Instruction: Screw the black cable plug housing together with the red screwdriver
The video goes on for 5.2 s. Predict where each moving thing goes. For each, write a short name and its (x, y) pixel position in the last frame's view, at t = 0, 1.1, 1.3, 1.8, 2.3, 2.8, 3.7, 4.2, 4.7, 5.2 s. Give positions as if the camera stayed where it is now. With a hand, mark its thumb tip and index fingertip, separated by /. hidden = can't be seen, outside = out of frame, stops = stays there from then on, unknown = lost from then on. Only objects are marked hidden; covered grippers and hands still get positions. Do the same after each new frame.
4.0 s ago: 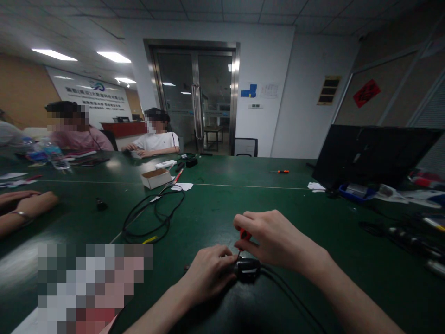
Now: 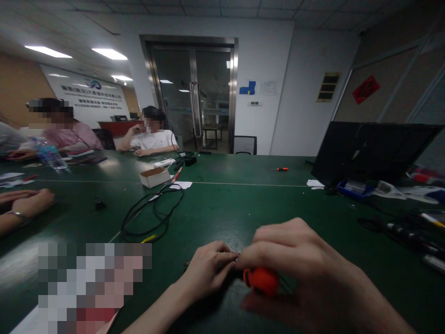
red-handled screwdriver: (260, 279) (240, 233) (241, 232) (240, 233) (240, 235) (242, 234) (240, 233) (241, 235) (243, 233) (238, 232)
right hand: (244, 285)/(244, 269) (239, 233)/(236, 229) (235, 236)/(239, 228) (237, 235)/(233, 227) (242, 239)/(234, 230) (232, 237)/(238, 230) (240, 235)/(233, 228) (234, 241)/(237, 233) (230, 238)/(241, 228) (231, 233)/(234, 228)

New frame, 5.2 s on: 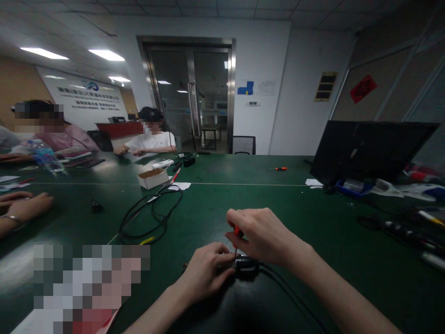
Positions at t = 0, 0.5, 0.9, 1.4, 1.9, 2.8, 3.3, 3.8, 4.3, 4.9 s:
right hand: (230, 233)/(233, 229) (227, 253)/(240, 249) (231, 219)/(234, 225) (232, 237)/(233, 233) (220, 232)/(226, 238) (234, 230)/(236, 223) (224, 236)/(239, 241) (233, 223)/(230, 220) (230, 229)/(233, 222) (225, 250)/(236, 247)

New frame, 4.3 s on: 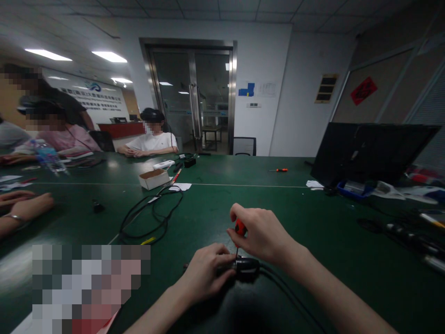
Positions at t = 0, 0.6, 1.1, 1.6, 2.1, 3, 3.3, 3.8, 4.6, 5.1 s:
red-handled screwdriver: (240, 231) (237, 237) (236, 238) (237, 236) (238, 227) (237, 236) (233, 236) (233, 236) (231, 237) (244, 231)
right hand: (231, 231)/(233, 223) (225, 251)/(236, 249) (226, 217)/(229, 224) (230, 215)/(234, 223) (239, 200)/(234, 221) (229, 213)/(232, 223) (224, 217)/(223, 228) (234, 226)/(224, 229) (220, 231)/(216, 231) (224, 225)/(241, 224)

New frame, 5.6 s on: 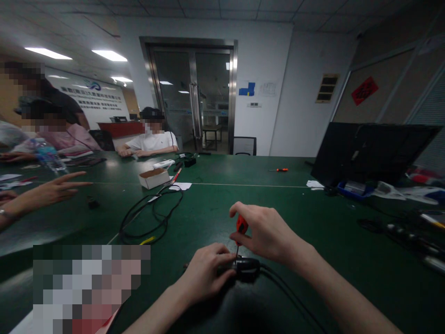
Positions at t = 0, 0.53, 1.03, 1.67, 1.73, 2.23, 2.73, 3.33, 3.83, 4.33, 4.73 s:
right hand: (235, 234)/(230, 219) (231, 223)/(235, 233) (231, 232)/(240, 225) (221, 243)/(239, 244) (221, 233)/(233, 239) (226, 232)/(238, 225) (236, 242)/(235, 237) (226, 234)/(239, 223) (240, 239)/(236, 233) (234, 223)/(233, 218) (234, 233)/(236, 224)

